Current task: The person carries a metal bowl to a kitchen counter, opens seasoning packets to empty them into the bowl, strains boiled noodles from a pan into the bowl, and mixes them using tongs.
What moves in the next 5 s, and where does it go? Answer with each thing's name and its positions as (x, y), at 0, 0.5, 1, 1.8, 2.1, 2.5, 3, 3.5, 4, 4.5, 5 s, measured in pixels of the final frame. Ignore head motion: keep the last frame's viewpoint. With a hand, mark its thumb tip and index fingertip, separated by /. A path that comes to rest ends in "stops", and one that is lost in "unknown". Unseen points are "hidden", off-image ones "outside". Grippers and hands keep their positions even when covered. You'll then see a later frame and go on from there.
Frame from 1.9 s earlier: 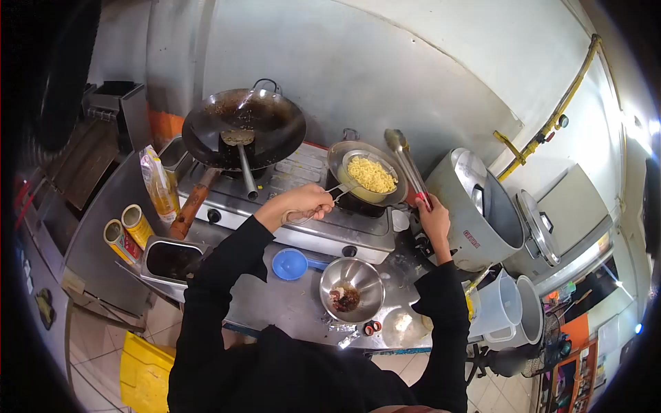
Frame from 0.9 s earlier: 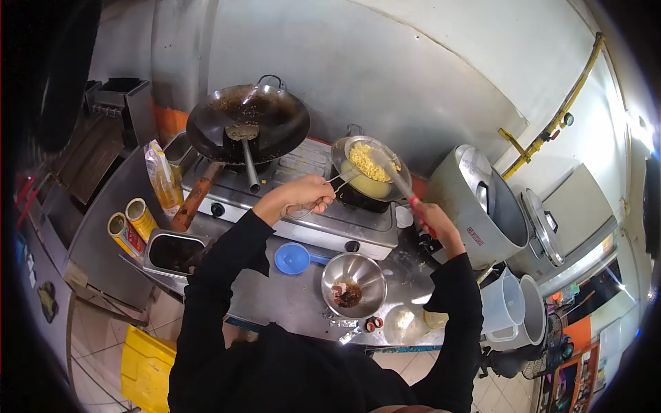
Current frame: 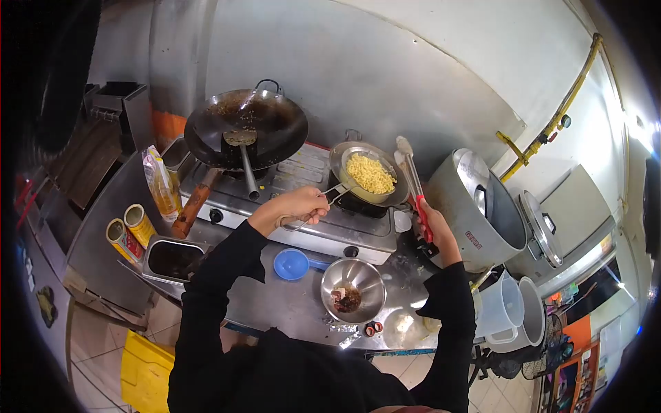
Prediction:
wire mesh strainer: (367, 177) (357, 161) (369, 161) (390, 250) (384, 309) (374, 306) (380, 296) (408, 288) (398, 239) (339, 157) (350, 146)
metal tongs with red handles: (414, 186) (389, 194) (369, 194) (369, 194) (369, 194) (369, 194) (369, 194) (369, 194) (369, 194) (373, 197) (422, 198)
boiled yellow noodles: (370, 174) (359, 161) (372, 162) (394, 252) (389, 312) (374, 305) (345, 293) stops
left hand: (329, 206)/(323, 207) (316, 199)/(312, 199) (328, 206)/(324, 202) (276, 308)/(282, 298) (286, 344)/(287, 343) (287, 341)/(288, 342) (288, 341)/(291, 341) (281, 352)/(288, 346) (269, 330)/(274, 315) (285, 263)/(283, 249) (329, 196)/(324, 201)
right hand: (423, 200)/(417, 212) (406, 199)/(402, 205) (397, 229)/(388, 225) (308, 308)/(309, 278) (316, 339)/(315, 320) (318, 336)/(313, 326) (319, 333)/(314, 329) (326, 342)/(324, 333) (413, 270)/(414, 264) (377, 207)/(385, 193) (439, 213)/(428, 209)

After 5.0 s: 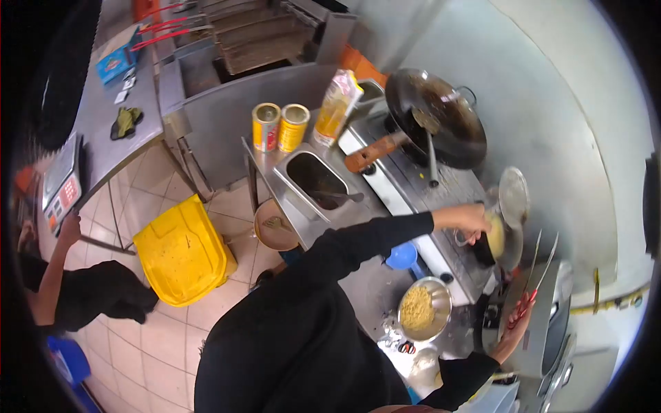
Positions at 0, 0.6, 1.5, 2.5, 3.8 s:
wire mesh strainer: (512, 199) (494, 230) stops
metal tongs with red handles: (533, 281) (453, 343) (432, 330) (428, 331) (430, 324)
left hand: (490, 231)/(480, 230) (487, 205)/(481, 229) (403, 307)/(401, 300) (403, 303)/(402, 297) (404, 299)/(403, 295)
right hand: (533, 301)/(527, 292) (455, 375)/(468, 362) (433, 353)/(440, 352) (430, 355)/(438, 356) (438, 345)/(443, 345)

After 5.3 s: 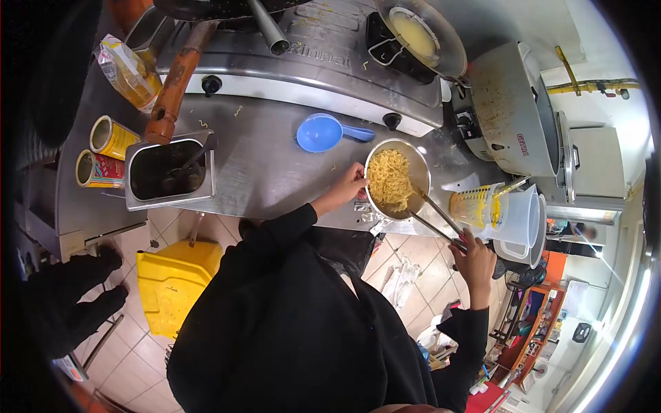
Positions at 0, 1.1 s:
left hand: (368, 180)/(365, 176) (375, 203)/(369, 198)
right hand: (455, 247)/(468, 231) (454, 254)/(460, 260)

